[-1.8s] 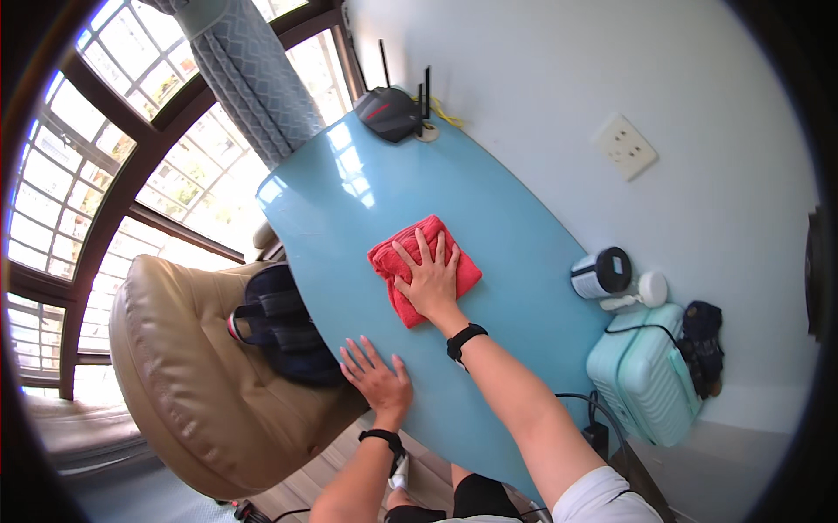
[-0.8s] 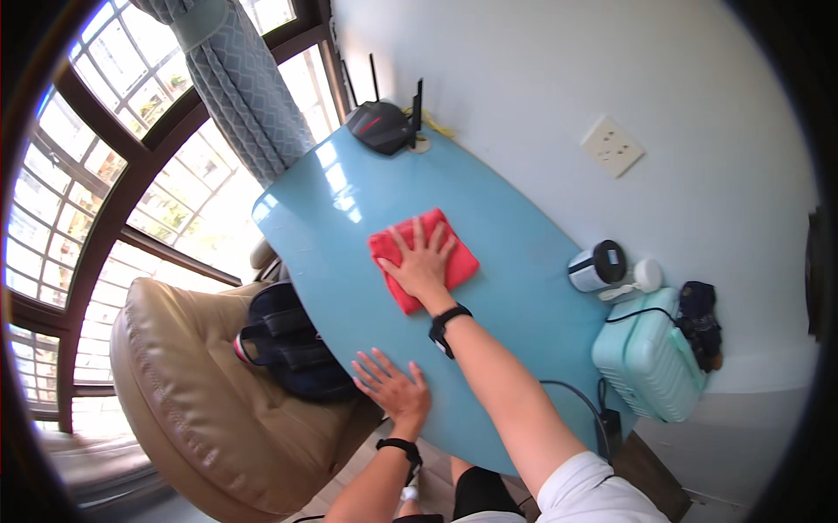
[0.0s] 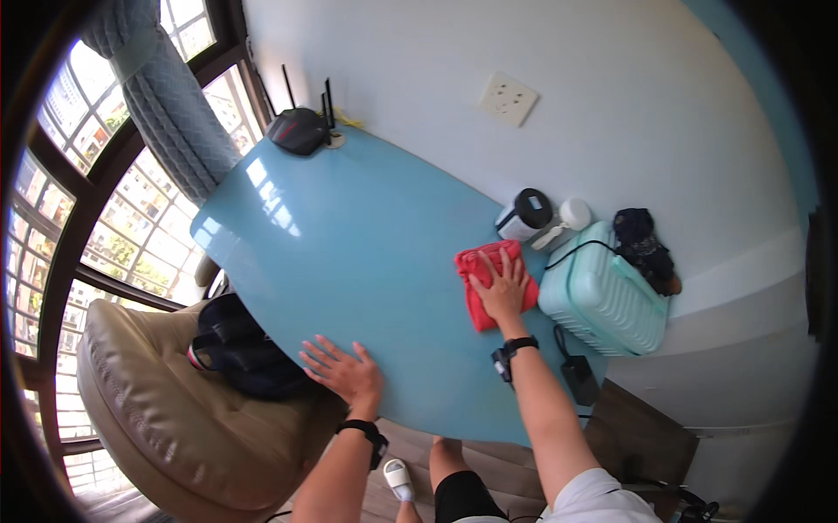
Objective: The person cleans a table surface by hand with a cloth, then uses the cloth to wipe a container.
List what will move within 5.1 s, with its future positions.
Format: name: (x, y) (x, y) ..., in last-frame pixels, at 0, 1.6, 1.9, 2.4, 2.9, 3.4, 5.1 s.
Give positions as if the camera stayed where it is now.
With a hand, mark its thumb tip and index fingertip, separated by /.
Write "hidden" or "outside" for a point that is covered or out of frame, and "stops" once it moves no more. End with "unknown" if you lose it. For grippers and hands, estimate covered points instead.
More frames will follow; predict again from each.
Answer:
red cloth: (495, 282) (368, 243) (321, 256) (497, 284) (399, 249) (435, 284) (406, 247)
right hand: (471, 278)/(483, 251) (345, 263)/(343, 232) (305, 281)/(295, 251) (480, 271)/(500, 257) (370, 243)/(389, 219) (412, 277)/(427, 251) (385, 266)/(378, 228)

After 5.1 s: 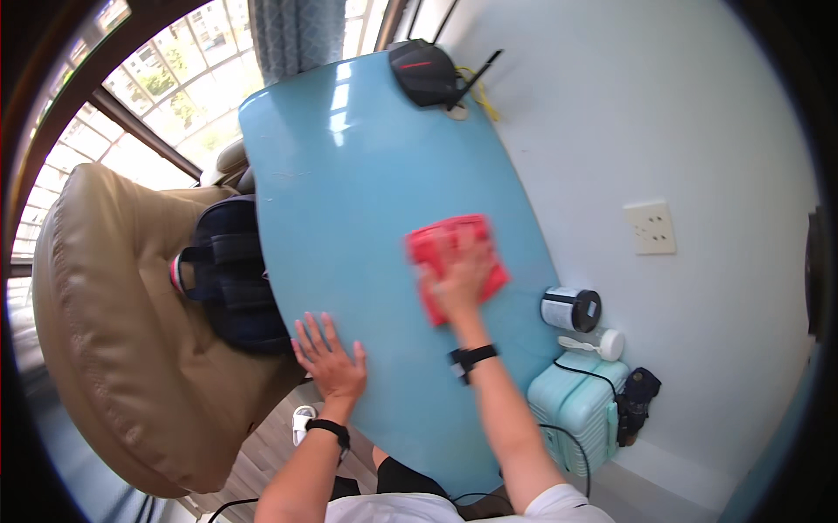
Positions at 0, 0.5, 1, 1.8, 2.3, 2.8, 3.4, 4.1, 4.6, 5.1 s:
red cloth: (456, 265) (523, 262) (514, 255) (484, 205) (509, 234) (443, 231) (368, 241) (395, 256) (385, 223) (482, 262)
right hand: (424, 268)/(442, 230) (502, 255)/(515, 231) (487, 253)/(499, 225) (460, 203)/(471, 174) (483, 215)/(508, 196) (416, 244)/(421, 207) (338, 263)/(334, 220) (373, 276)/(368, 236) (356, 232)/(360, 194) (463, 257)/(478, 229)

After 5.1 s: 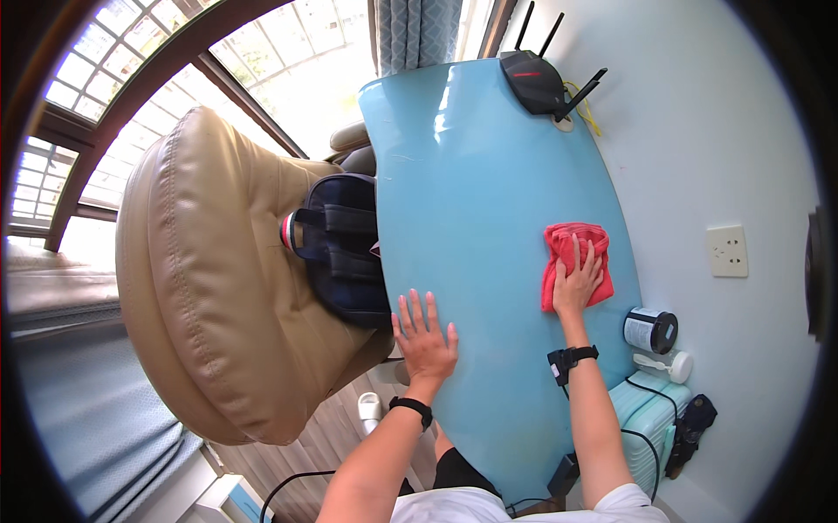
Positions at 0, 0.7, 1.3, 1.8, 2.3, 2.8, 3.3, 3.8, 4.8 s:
red cloth: (576, 267) (467, 339) (465, 376) (438, 349) (417, 293) (419, 288) (416, 295) (414, 266) (416, 285)
left hand: (450, 326)/(428, 294) (403, 356)/(383, 324) (389, 369)/(378, 385) (368, 432)/(356, 437) (394, 339)/(388, 318) (452, 303)/(452, 265) (388, 390)/(389, 360) (376, 416)/(360, 418) (394, 288)/(375, 276)
right hand: (559, 260)/(576, 235) (429, 335)/(449, 303) (431, 386)/(445, 355) (397, 356)/(414, 322) (379, 329)/(417, 287) (462, 393)/(497, 371) (388, 318)/(418, 279) (368, 276)/(404, 232) (436, 264)/(435, 243)

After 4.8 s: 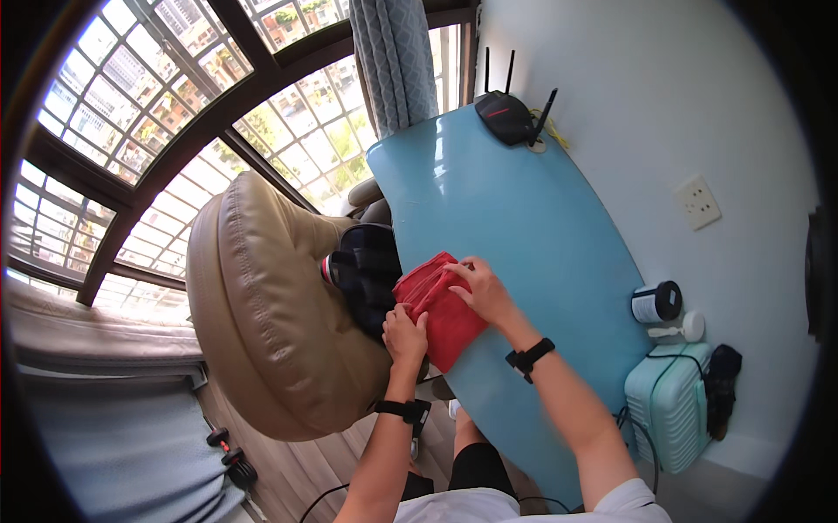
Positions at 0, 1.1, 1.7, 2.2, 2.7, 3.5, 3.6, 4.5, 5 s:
red cloth: (443, 307) (441, 301) (434, 297) (437, 303) (442, 308) (522, 412) (521, 410) (557, 419) (584, 297)
left hand: (424, 314)/(406, 307) (403, 293)/(395, 293) (416, 358)/(405, 350) (437, 384)/(429, 374) (437, 343)/(422, 332) (446, 391)/(440, 377) (440, 382)/(431, 365) (498, 321)/(486, 286) (504, 315)/(502, 279)
right hand: (456, 285)/(452, 267) (457, 260)/(451, 255) (414, 315)/(415, 279) (422, 320)/(416, 282) (425, 322)/(427, 286) (490, 427)/(516, 390) (486, 422)/(514, 387) (520, 423)/(542, 393) (547, 283)/(571, 258)

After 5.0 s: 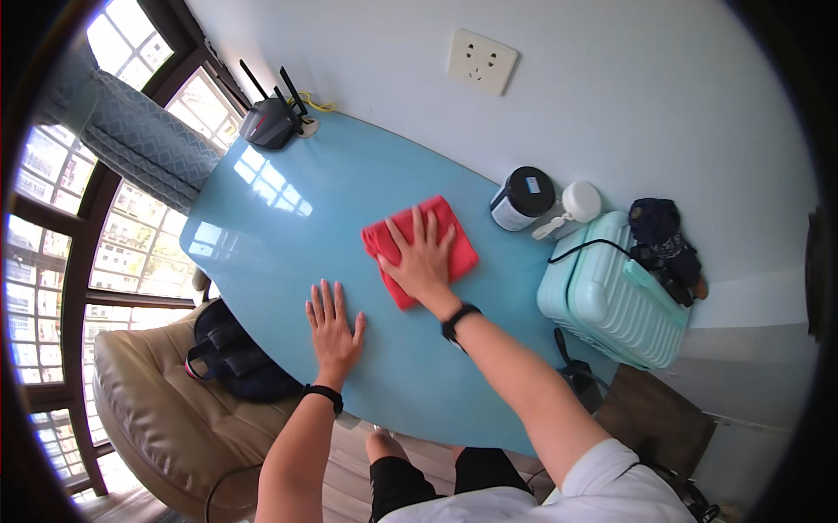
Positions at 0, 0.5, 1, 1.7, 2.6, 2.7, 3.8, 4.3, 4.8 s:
red cloth: (419, 251) (433, 354) (487, 276) (437, 381) (433, 386) (433, 386) (433, 386) (443, 384) (431, 382)
white canister with black lid: (522, 199) (522, 199) (522, 199) (522, 199) (516, 202) (516, 201) (458, 358) (524, 404) (526, 407)
left hand: (360, 314)/(335, 283) (346, 311)/(329, 281) (358, 318)/(338, 287) (358, 314)/(336, 283) (359, 316)/(339, 284) (358, 316)/(338, 285) (363, 314)/(338, 284) (448, 360)/(449, 325) (433, 354)/(426, 328)
right hand: (382, 257)/(392, 218) (399, 365)/(406, 330) (461, 256)/(494, 239) (406, 376)/(430, 348) (512, 209)/(542, 164) (511, 211)/(541, 167) (449, 381)/(500, 339) (505, 415)/(558, 390) (510, 417)/(560, 393)

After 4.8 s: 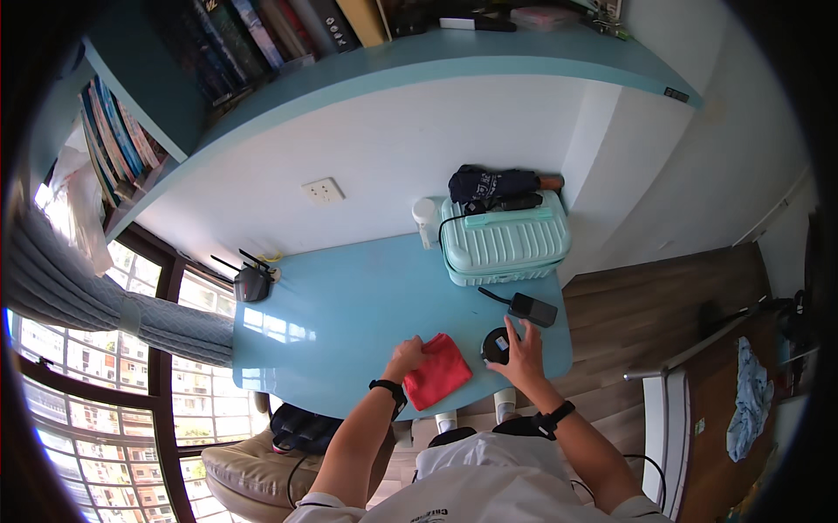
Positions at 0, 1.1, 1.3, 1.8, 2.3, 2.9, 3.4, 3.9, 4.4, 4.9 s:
red cloth: (436, 371) (381, 337) (388, 334) (403, 329) (418, 323) (392, 314) (355, 331) (309, 327) (318, 330) (358, 338)
left hand: (435, 357)/(422, 344) (365, 316)/(392, 286) unknown
right hand: (496, 361)/(512, 322) (348, 289)/(378, 289) (435, 261)/(439, 259) (521, 379)/(539, 328) (472, 347)/(459, 311) (443, 332)/(435, 309) (427, 348)/(375, 320) (362, 376)/(362, 295) (356, 330)/(378, 272) (398, 349)/(400, 295)

